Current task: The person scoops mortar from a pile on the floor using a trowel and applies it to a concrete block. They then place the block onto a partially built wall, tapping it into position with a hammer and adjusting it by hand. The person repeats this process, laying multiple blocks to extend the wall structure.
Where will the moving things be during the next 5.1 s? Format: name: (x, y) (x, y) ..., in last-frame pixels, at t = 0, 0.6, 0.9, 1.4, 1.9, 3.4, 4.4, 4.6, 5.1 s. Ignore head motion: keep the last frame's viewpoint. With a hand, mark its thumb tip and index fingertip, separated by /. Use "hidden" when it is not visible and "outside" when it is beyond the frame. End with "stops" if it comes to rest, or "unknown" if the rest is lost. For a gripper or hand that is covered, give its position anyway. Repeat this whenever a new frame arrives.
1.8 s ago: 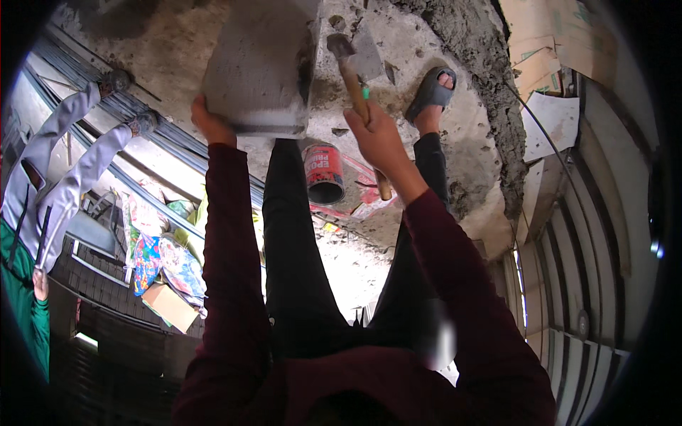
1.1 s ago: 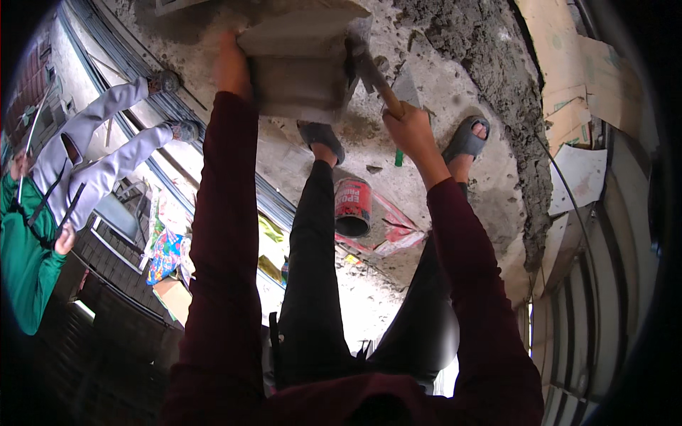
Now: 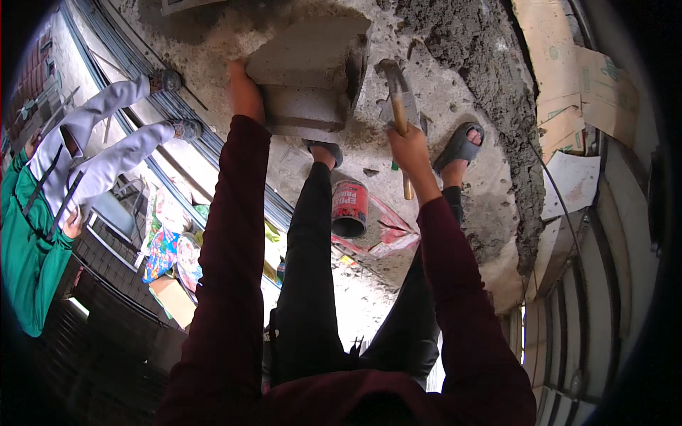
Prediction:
gray hollow concrete block: (306, 72) (305, 81) (305, 87) (313, 101) (316, 106) (314, 96) stops
wooden-handled claw hammer: (399, 113) (398, 124) (485, 88) (418, 71) (419, 92) (412, 73) (417, 96) (412, 71) (425, 70)
left hand: (236, 60)/(254, 61) (240, 76)/(254, 76) (238, 85)/(255, 85) (249, 130)/(265, 122) (254, 141)/(268, 130) (242, 133)/(257, 120) (239, 131)/(255, 119) (242, 126)/(257, 115) (245, 114)/(259, 108)
right hand: (387, 128)/(394, 133) (387, 143)/(392, 153) (402, 94)/(403, 101) (400, 71)/(414, 72) (409, 94)/(421, 91) (404, 79)/(399, 70) (404, 97)/(411, 102) (392, 89)/(402, 91) (405, 67)/(413, 74)

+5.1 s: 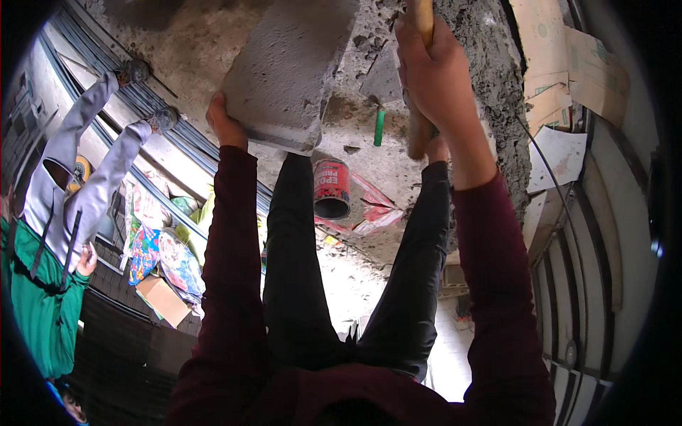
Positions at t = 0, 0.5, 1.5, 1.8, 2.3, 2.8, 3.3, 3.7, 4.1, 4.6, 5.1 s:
gray hollow concrete block: (288, 75) (287, 53) (287, 23) (291, 24) (292, 18) (286, 18) (292, 18) (291, 15) (288, 19) (290, 21) (375, 46)
wooden-handled claw hammer: (422, 37) (386, 102) (405, 54) (377, 76) (406, 34) (484, 23) (391, 67) (400, 35) (398, 47) (347, 99) (285, 78)
left hand: (215, 94)/(231, 87) (210, 38)/(227, 39) outside outside outside outside outside outside outside outside (404, 45)/(362, 45)
right hand: (401, 33)/(407, 42) (384, 121)/(391, 119) (377, 62)/(379, 67) (374, 85)/(378, 91) (380, 29)/(379, 40) (426, 9)/(419, 17) (384, 75)/(379, 86) (387, 30)/(382, 36) (386, 51)/(375, 59) (344, 118)/(353, 122) (440, 120)/(420, 102)

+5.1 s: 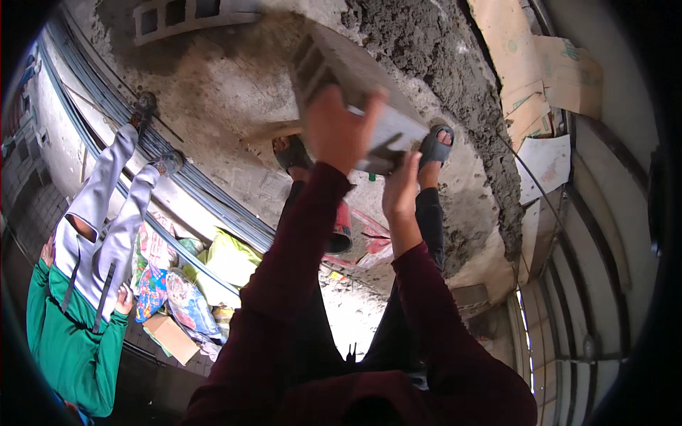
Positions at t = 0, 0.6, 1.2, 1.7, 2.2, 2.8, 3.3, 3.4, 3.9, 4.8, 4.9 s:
gray hollow concrete block: (357, 96) (372, 100) (249, 66) (254, 68) (271, 61) (268, 63) (273, 58) (268, 60) (266, 61) (271, 57) (271, 58)
green-handled trowel: (372, 177) (372, 145) (371, 125) (356, 167) (396, 86) (382, 130) (371, 97) (360, 101) (351, 37) (396, 95) (388, 108)
left hand: (379, 95)/(346, 98) (410, 165)/(398, 153) (187, 65)/(191, 62) (206, 82)/(183, 72) (241, 61)/(201, 46) (233, 62)/(197, 50) (239, 64)/(200, 51) (239, 67)/(199, 53) stops
right hand: (419, 152)/(401, 138) (422, 169)/(405, 160) (366, 159)/(377, 157) (370, 187)/(376, 187) (396, 124)/(405, 125) (376, 165)/(381, 170) (375, 125)/(383, 123) (371, 133)/(377, 132) (365, 60)/(378, 69) (398, 122)/(405, 140) (400, 130)/(410, 143)

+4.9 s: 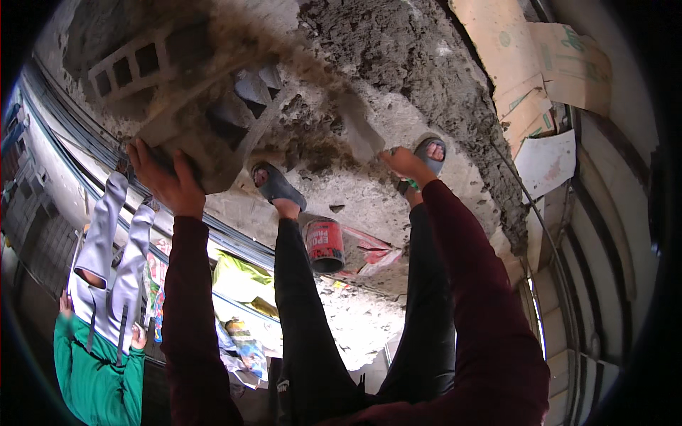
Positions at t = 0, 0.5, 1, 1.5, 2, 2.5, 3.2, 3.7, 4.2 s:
green-handled trowel: (364, 133) (385, 90) (413, 98) (346, 35) (428, 55) (392, 40) (401, 84) (418, 116) (456, 99)
right hand: (381, 154)/(393, 165) (404, 103)/(416, 109) (434, 119)/(438, 128) (371, 48)/(382, 55) (444, 76)/(445, 97) (400, 59)/(396, 80) (392, 109)/(386, 120) (440, 129)/(452, 129) (474, 122)/(478, 134)

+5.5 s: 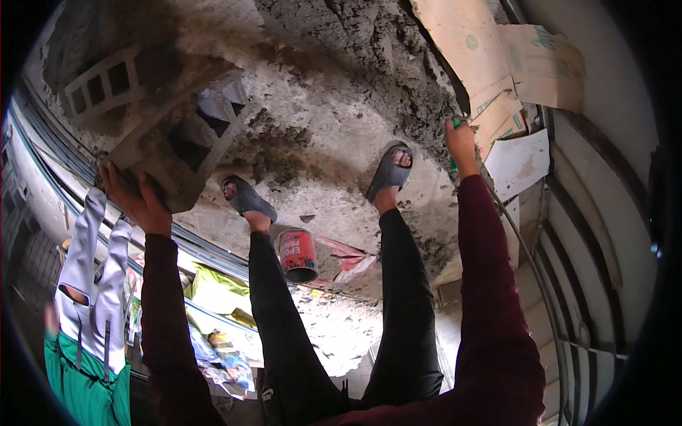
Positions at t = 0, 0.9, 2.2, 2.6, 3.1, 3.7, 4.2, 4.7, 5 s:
gray hollow concrete block: (183, 136) (183, 134) (175, 143) (176, 137) (176, 142) (182, 140) (175, 142) (167, 147) (184, 133)
green-handled trowel: (453, 106) (364, 21) (302, 39) (369, 48) (399, 66) (369, 52) (376, 38) (412, 119) (420, 149)
right hand: (446, 118)/(455, 127) (340, 52)/(349, 56) (319, 55)/(337, 60) (384, 62)/(395, 84) (421, 93)/(429, 93) (397, 86)/(395, 72) (402, 65)/(404, 58) (425, 143)/(429, 141) (416, 160)/(406, 164)

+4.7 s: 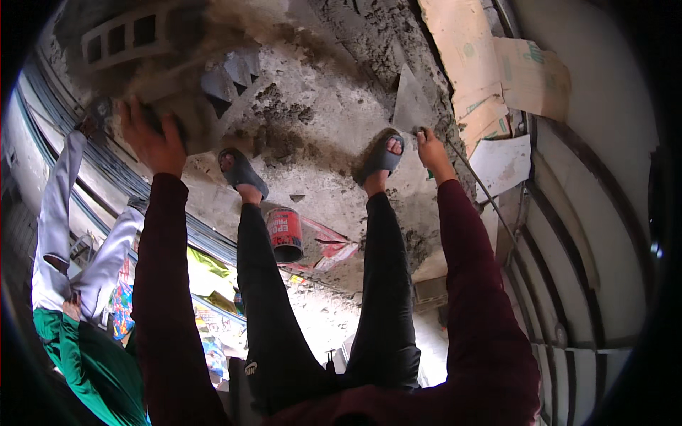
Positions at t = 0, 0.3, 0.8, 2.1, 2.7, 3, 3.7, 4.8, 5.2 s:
gray hollow concrete block: (194, 96) (210, 87) (191, 101) (296, 78) (320, 98) (321, 101) (372, 86) (378, 30) (381, 31)
green-handled trowel: (411, 109) (416, 136) (374, 81) hidden hidden (333, 143) stops
left hand: (169, 111)/(136, 96) (166, 113)/(133, 100) (149, 120)/(120, 110) (360, 96)/(343, 81) (352, 151)/(358, 138) (268, 92)/(250, 79) (320, 39)/(307, 25) outside outside
right hand: (419, 133)/(423, 133) (410, 148)/(401, 151) (357, 100)/(347, 100) (367, 99)/(375, 106) (364, 122)/(380, 137) (354, 133)/(366, 140) (397, 146)/(398, 151) (404, 87)/(408, 99) (413, 81)/(415, 90)

